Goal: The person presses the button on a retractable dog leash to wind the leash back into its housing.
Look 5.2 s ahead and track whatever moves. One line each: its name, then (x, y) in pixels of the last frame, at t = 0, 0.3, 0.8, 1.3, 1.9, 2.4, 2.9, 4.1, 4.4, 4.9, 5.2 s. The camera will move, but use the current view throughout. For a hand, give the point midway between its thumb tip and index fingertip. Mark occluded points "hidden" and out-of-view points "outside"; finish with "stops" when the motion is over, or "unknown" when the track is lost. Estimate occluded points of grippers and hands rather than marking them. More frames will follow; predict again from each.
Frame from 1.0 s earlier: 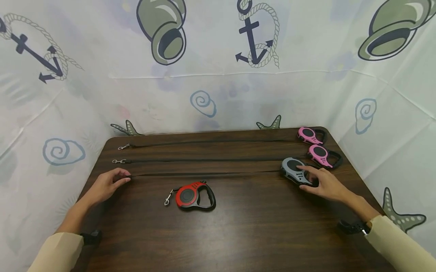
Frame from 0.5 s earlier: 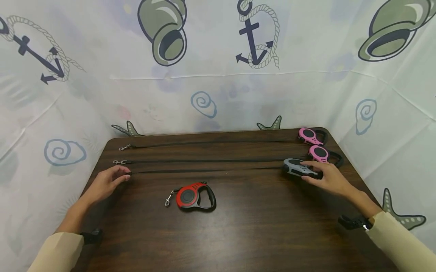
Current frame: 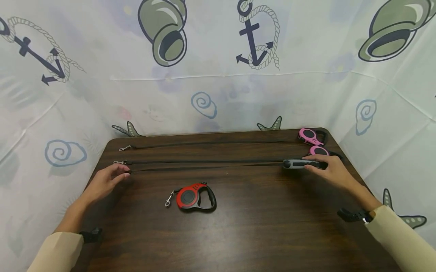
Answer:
gray retractable dog leash: (302, 164) (303, 163) (303, 163) (304, 164) (304, 164) (301, 163) (299, 163) (290, 165) (288, 166) (284, 166) (280, 166)
left hand: (124, 174) (123, 172) (123, 172) (123, 170) (123, 169) (124, 169) (128, 169) (142, 168) (144, 168) (146, 169) (148, 168)
right hand: (298, 163) (299, 158) (304, 154) (306, 152) (307, 153) (304, 152) (301, 153) (291, 155) (289, 155) (285, 156) (282, 156)

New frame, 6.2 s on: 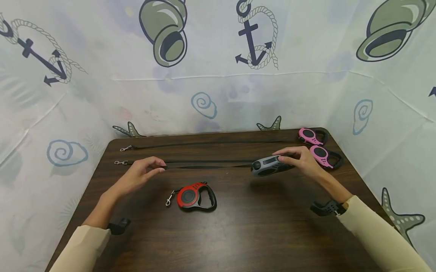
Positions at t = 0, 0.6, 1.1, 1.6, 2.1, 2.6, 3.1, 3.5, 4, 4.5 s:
gray retractable dog leash: (270, 165) (264, 166) (260, 165) (256, 166) (252, 166) (249, 167) (246, 167) (244, 168) (242, 169) (239, 170)
left hand: (159, 169) (165, 169) (170, 169) (178, 168) (181, 169) (187, 170) (193, 170) (199, 171) (204, 173) (211, 173)
right hand: (272, 156) (265, 156) (260, 156) (256, 157) (253, 157) (249, 158) (246, 158) (244, 159) (241, 160) (238, 161)

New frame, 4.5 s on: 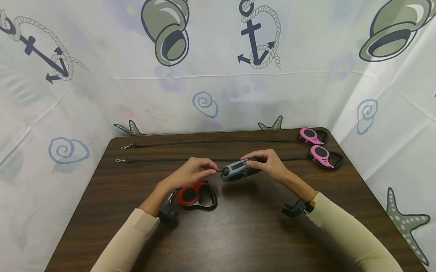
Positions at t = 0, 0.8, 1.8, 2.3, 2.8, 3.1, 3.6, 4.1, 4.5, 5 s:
gray retractable dog leash: (240, 170) (240, 170) (243, 176) (244, 184) (244, 187) (243, 187) (244, 190) stops
left hand: (211, 173) (215, 173) (221, 175) (222, 180) (222, 182) (222, 182) (222, 184) (222, 184) (214, 176) (191, 169)
right hand: (239, 161) (239, 159) (242, 165) (242, 171) (240, 177) (240, 177) (240, 180) (242, 178) (249, 174) (266, 169)

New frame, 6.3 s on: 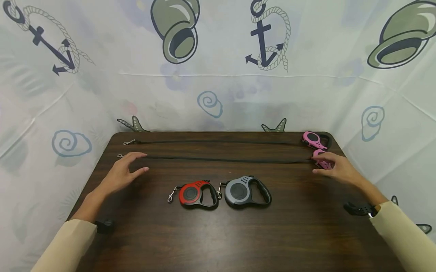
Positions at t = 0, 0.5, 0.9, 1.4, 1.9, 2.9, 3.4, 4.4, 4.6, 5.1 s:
pink retractable dog leash: (325, 159) (325, 159) (325, 159) (326, 161) (326, 161) (326, 161) (326, 162) (330, 159) (332, 156) (334, 156)
left hand: (142, 163) (130, 159) (127, 158) (130, 158) (129, 159) (125, 165) stops
right hand: (307, 164) (316, 165) (321, 165) (321, 165) (319, 165) (319, 166) (320, 165) (324, 159) (327, 155) (332, 152)

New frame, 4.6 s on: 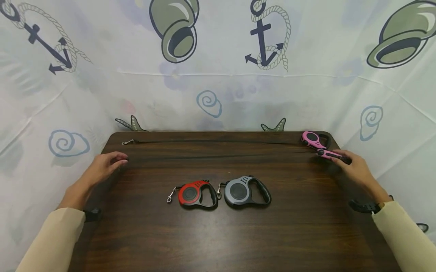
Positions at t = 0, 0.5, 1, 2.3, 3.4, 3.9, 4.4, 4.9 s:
left hand: (121, 160) (123, 163) (123, 166) (111, 162) (113, 160) (113, 160) (115, 158) (118, 158)
right hand: (326, 154) (331, 152) (335, 149) unknown

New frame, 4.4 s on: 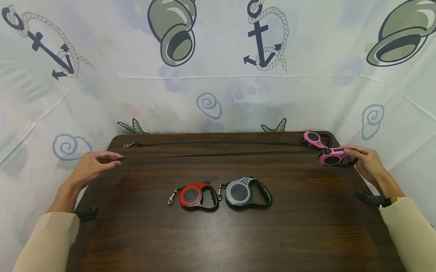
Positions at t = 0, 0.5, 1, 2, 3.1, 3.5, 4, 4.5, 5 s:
pink retractable dog leash: (335, 156) (331, 157) (323, 156) (307, 156) (294, 158) (287, 158) (280, 158) (275, 158) (268, 159)
left hand: (117, 161) (120, 160) (122, 161) (133, 159) (143, 159) (148, 159) (155, 160) (163, 161) (170, 162)
right hand: (337, 149) (329, 150) (322, 149) (306, 149) (293, 150) (286, 151) (279, 151) (273, 151) (266, 152)

